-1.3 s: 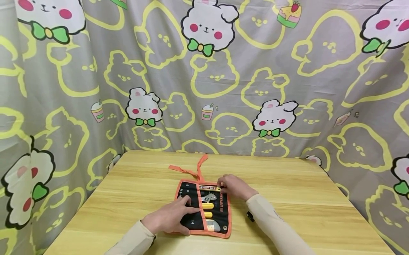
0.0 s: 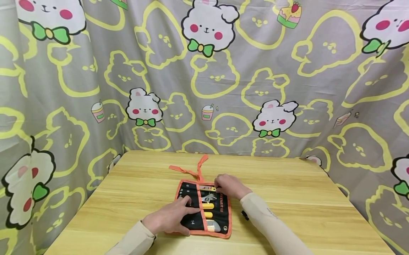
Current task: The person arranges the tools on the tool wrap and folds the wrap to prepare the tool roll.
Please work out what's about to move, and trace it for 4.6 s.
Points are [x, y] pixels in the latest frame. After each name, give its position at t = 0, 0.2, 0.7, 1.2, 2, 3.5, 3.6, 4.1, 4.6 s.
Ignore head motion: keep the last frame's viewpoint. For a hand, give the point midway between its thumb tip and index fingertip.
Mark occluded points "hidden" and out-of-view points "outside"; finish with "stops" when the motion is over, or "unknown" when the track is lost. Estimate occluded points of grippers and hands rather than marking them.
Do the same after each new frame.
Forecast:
black tool wrap with orange trim and ties: [203, 209] [203, 209] [203, 209] [203, 209] [203, 209] [209, 209] [211, 208] [216, 209] [216, 209]
yellow utility knife: [208, 188] [207, 188] [207, 189] [206, 189] [202, 189] [215, 192] stops
left hand: [196, 225] [196, 226] [197, 226] [197, 226] [197, 226] [202, 227] [204, 227] [209, 227] [202, 234]
right hand: [217, 192] [216, 192] [217, 192] [214, 192] [209, 191] [220, 216] [220, 220] [228, 233] [230, 232]

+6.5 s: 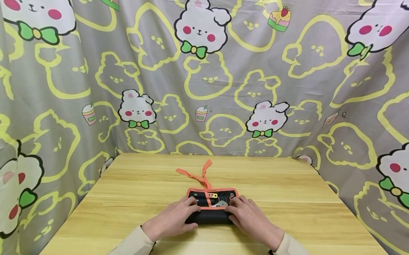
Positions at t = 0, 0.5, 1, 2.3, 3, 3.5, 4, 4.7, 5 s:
black tool wrap with orange trim and ties: [212, 208] [212, 207] [212, 209] [213, 221] [214, 221] [213, 217] [212, 217] [211, 219] [212, 221]
right hand: [227, 216] [227, 218] [227, 221] [230, 215] [232, 217] [227, 222] [228, 223] [227, 223] [227, 226]

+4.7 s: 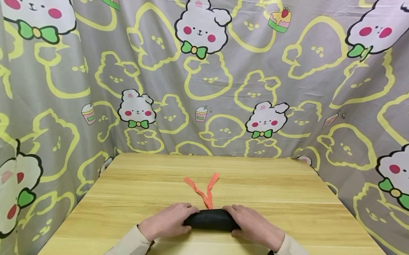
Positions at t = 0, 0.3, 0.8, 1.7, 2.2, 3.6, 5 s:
left hand: [195, 224] [196, 226] [195, 230] [193, 233] [192, 223] [193, 220] [192, 218]
right hand: [227, 224] [227, 227] [227, 228] [227, 228] [227, 220] [230, 218] [230, 213]

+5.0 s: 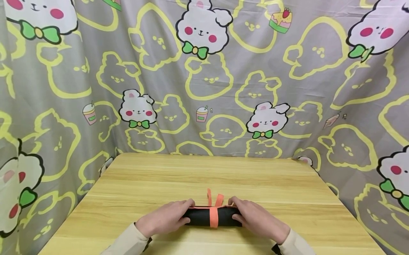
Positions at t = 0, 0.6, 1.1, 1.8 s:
black tool wrap with orange trim and ties: [212, 217] [213, 213] [212, 207] [212, 202]
left hand: [192, 218] [191, 213] [194, 212] [192, 207]

